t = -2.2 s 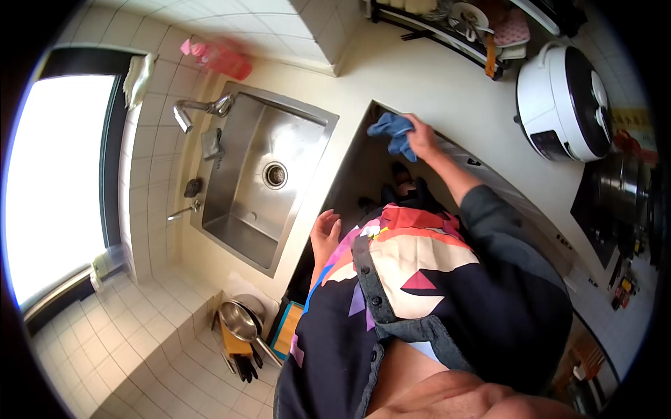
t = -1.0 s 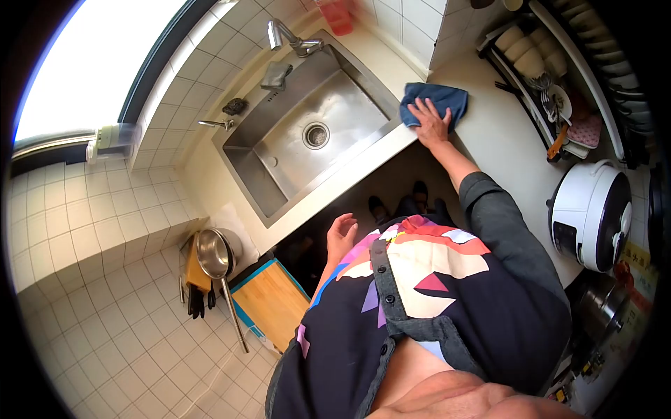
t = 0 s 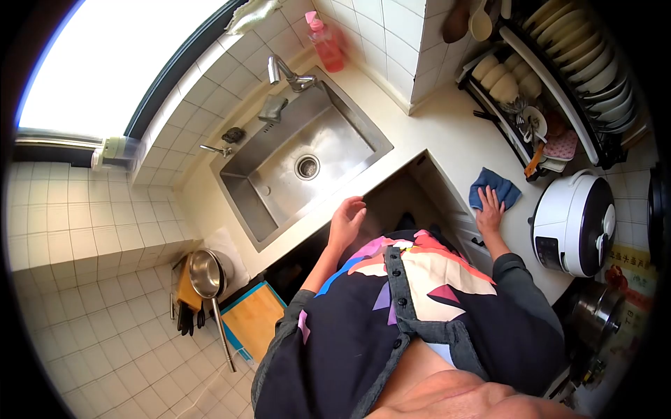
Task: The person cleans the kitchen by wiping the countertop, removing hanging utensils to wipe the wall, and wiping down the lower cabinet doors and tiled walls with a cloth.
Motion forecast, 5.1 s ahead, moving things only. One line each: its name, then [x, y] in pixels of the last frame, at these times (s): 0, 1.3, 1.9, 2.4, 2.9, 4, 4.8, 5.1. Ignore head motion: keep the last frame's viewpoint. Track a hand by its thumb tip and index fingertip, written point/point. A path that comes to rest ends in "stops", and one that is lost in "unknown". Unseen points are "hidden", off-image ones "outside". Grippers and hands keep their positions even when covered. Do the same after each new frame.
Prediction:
blue cleaning cloth: [494, 190] [427, 134] [454, 129] [453, 129] [451, 133] hidden [439, 1] outside
cream plastic ladle: [480, 21] [480, 21] [484, 10] [487, 16] [514, 15] outside [354, 80] [312, 108]
brown wooden rice paddle: [456, 21] [456, 21] [466, 21] [472, 32] [500, 41] [534, 30] [327, 91] [289, 119]
left hand: [363, 211]/[360, 200] [417, 73]/[440, 52] [492, 10]/outside outside outside outside [359, 35]/[364, 30] [306, 70]/[313, 63]
right hand: [481, 210]/[480, 188] [447, 129]/[432, 122] [470, 124]/[456, 118] [468, 125]/[455, 119] [468, 128]/[454, 124] unknown

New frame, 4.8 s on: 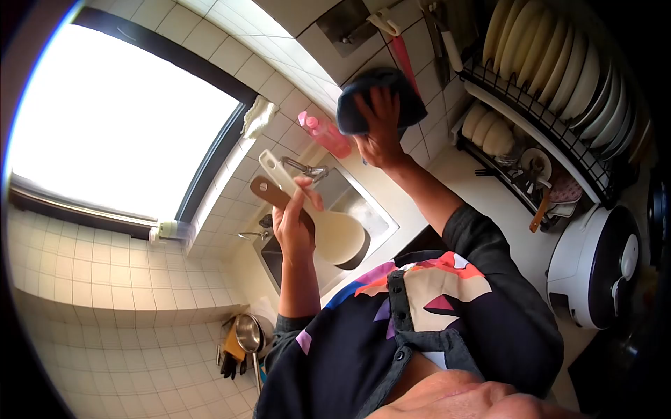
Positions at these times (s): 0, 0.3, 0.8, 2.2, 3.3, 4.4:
blue cleaning cloth: [381, 100] [384, 79] [413, 82] hidden hidden [406, 57]
cream plastic ladle: [315, 214] [294, 227] [281, 242] [434, 123] [370, 53] [372, 71]
brown wooden rice paddle: [304, 218] [285, 232] [274, 242] [424, 82] [431, 88] [416, 100]
long thin pink utensil: [404, 63] [404, 63] hidden [437, 61] [343, 40] [336, 71]
left hand: [297, 191]/[305, 180] [282, 210]/[288, 200] [276, 222]/[280, 215] [442, 83]/[436, 82] outside [381, 30]/[393, 5]
right hand: [351, 126]/[355, 93] [341, 95]/[363, 61] [387, 69]/[419, 56] [389, 139]/[396, 126] [390, 108]/[403, 88] [366, 71]/[391, 36]

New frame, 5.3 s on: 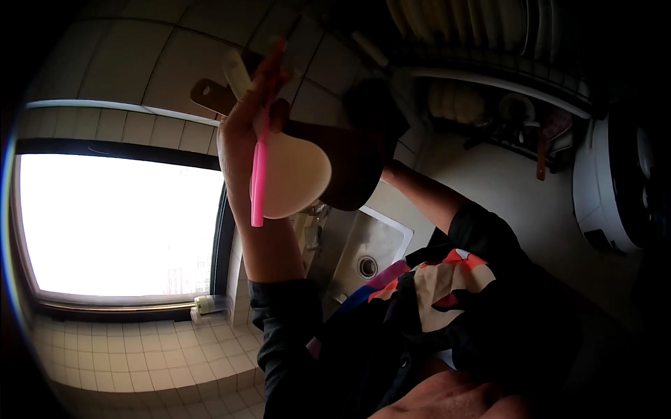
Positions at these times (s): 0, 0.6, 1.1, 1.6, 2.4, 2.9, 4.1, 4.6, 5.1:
blue cleaning cloth: [375, 111] [339, 100] [333, 104] [339, 109] [375, 108] [406, 114] [375, 134] [363, 151] [366, 134]
cream plastic ladle: [275, 147] [271, 161] [265, 168] [273, 170] [276, 182] [283, 187] [335, 202] [346, 230] [323, 253]
brown wooden rice paddle: [325, 152] [313, 164] [306, 170] [312, 169] [313, 181] [317, 187] [339, 194] [349, 223] [329, 248]
long thin pink utensil: [262, 147] [265, 146] [264, 145] [269, 142] [276, 147] [282, 152] [328, 111] [345, 92] [345, 92]
left hand: [259, 81]/[273, 59] [263, 98]/[274, 83] [257, 109]/[264, 91] [266, 112]/[272, 92] [273, 123]/[274, 101] [278, 135]/[284, 110] [345, 174]/[345, 149] [362, 209]/[365, 184] [328, 234]/[329, 213]
right hand: [352, 130]/[362, 109] [310, 131]/[321, 97] [305, 147]/[299, 113] [312, 151]/[303, 119] [346, 122]/[360, 95] [387, 122]/[398, 107] [342, 165]/[350, 138] [345, 166]/[332, 164] [337, 162]/[338, 138]

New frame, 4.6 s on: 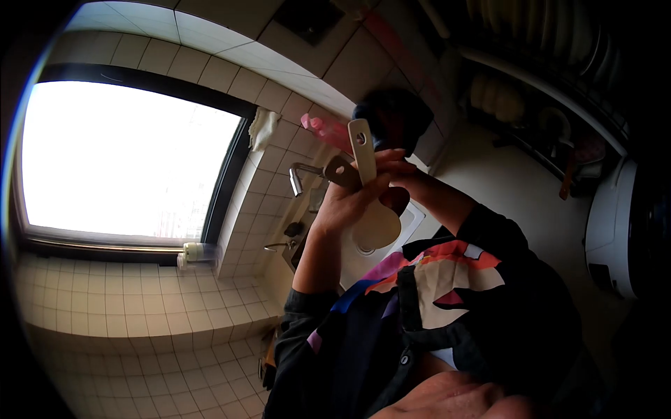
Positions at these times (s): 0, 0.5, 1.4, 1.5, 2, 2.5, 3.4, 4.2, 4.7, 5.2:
blue cleaning cloth: [394, 118] [404, 101] [438, 154] [435, 158] [437, 156] [451, 117] [469, 100] [507, 166] [513, 159] [231, 9]
cream plastic ladle: [371, 195] [334, 216] [349, 197] [370, 186] [393, 145] [397, 61] [378, 35] stops
brown wooden rice paddle: [372, 189] [342, 213] [371, 157] [379, 150] [397, 123] [385, 88] [400, 141] [421, 70] [398, 76] hidden
left hand: [389, 177]/[398, 150] [344, 197]/[350, 174] [370, 127]/[386, 146] [380, 122]/[396, 140] [413, 109]/[405, 119] [402, 78]/[401, 82] [382, 76]/[398, 82] [395, 20]/[406, 26] [384, 49]/[393, 51] [367, 135]/[365, 118]
right hand: [371, 130]/[359, 125] [366, 122]/[373, 97] [430, 128]/[425, 124] [423, 143]/[417, 132] [411, 153]/[413, 140] [419, 117]/[418, 97] [440, 65]/[439, 51] [495, 138]/[493, 130] [535, 98]/[506, 90] [177, 29]/outside

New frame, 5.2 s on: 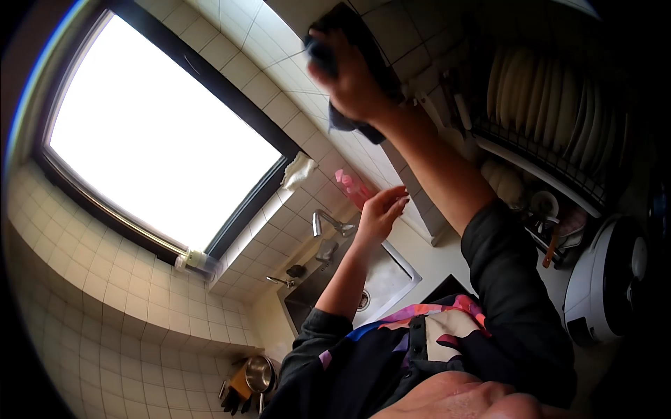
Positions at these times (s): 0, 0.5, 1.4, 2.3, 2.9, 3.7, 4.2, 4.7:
blue cleaning cloth: [351, 71] [392, 65] hidden hidden hidden outside hidden hidden
left hand: [405, 200]/[405, 187] [359, 246]/[361, 235] [374, 116]/[340, 84] [379, 116]/[345, 74] [378, 114]/[341, 78] [380, 117]/[349, 77] unknown
right hand: [309, 64]/[319, 40] [387, 14]/[420, 5] outside [419, 19]/[428, 11] outside outside unknown

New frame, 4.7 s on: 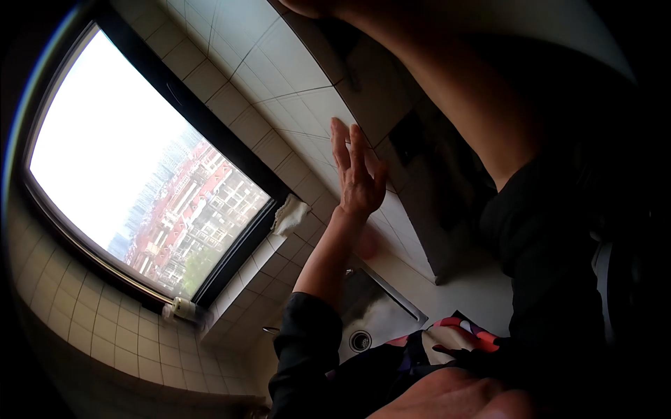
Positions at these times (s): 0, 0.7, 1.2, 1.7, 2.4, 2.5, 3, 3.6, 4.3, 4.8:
blue cleaning cloth: hidden [360, 96] [430, 242] [425, 284] [495, 316] [491, 313] [473, 276] [508, 306] [539, 334] [554, 321]
left hand: [382, 160]/[352, 124] [387, 183]/[361, 131] [370, 256]/[363, 216] [401, 286]/[412, 277] [417, 354]/[423, 349] [415, 358]/[420, 353] [413, 363]/[416, 359] [425, 365]/[427, 360] [425, 372]/[427, 367] [431, 383]/[432, 378]
right hand: outside [348, 121]/[343, 83] [466, 197]/[428, 181] [449, 251]/[425, 237] [485, 314]/[487, 301] [474, 319]/[475, 301] [457, 273]/[461, 255] [496, 302]/[500, 285] [529, 327]/[540, 312] [548, 308]/[560, 297]

